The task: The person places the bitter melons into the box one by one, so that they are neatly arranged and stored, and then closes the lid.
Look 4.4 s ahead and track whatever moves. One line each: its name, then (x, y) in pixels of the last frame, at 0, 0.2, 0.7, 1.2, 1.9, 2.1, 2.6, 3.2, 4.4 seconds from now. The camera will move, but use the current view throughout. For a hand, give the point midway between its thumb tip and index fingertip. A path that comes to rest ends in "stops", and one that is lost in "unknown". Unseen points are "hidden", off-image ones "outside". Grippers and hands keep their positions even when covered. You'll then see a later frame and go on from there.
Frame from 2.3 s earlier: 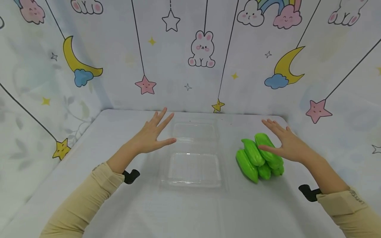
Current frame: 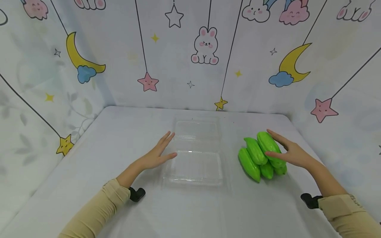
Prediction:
green bitter melon: (268, 145) (268, 145) (268, 145) (269, 145) (270, 144) (270, 142) (265, 140) (260, 138) (236, 142)
right hand: (270, 142) (269, 142) (269, 143) (269, 142) (271, 140) (270, 138) (266, 136) (260, 135) (235, 139)

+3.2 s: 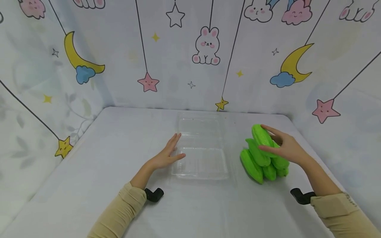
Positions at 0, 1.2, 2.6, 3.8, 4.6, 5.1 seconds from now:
green bitter melon: (263, 139) (239, 144) (220, 146) (208, 149) (200, 152) (194, 155)
right hand: (263, 136) (238, 140) (219, 142) (206, 145) (197, 149) (191, 152)

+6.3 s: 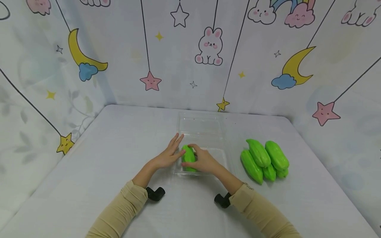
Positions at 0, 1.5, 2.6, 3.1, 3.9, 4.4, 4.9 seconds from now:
right hand: (185, 155) (183, 152) (194, 147) (200, 147) (218, 144) (227, 144) (237, 144)

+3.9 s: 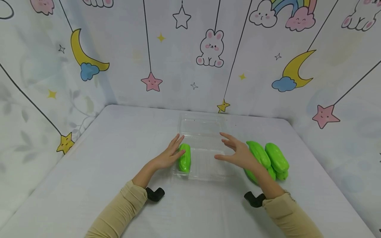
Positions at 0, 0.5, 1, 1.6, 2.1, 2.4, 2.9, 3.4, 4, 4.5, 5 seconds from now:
right hand: (218, 145) (227, 145) (237, 145) (247, 146) (255, 146) (262, 147) (270, 147) (278, 149) (279, 152) (277, 156) (277, 158)

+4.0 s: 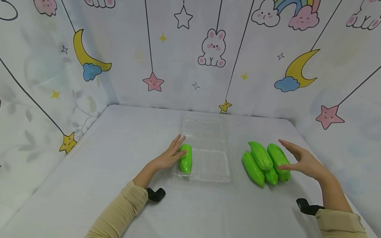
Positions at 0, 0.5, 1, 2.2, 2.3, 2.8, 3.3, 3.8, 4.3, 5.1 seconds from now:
green bitter melon: (279, 159) (279, 159) (279, 159) (282, 157) (281, 157) (280, 154) (277, 152) (272, 150) (267, 150) (259, 149)
right hand: (281, 153) (280, 157) (279, 159) (281, 157) (281, 156) (280, 153) (277, 151) (273, 150) (267, 149) (258, 148)

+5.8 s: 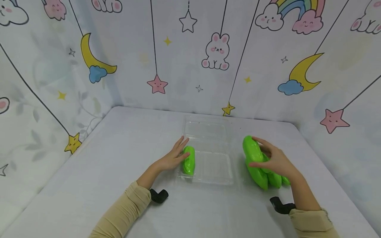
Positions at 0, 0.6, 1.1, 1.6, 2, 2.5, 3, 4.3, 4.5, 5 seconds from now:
green bitter melon: (253, 153) (248, 152) (241, 151) (232, 152) (226, 154) (221, 154) (216, 156) (206, 159) stops
right hand: (253, 151) (248, 150) (240, 150) (231, 153) (225, 154) (220, 154) (215, 156) (204, 158) stops

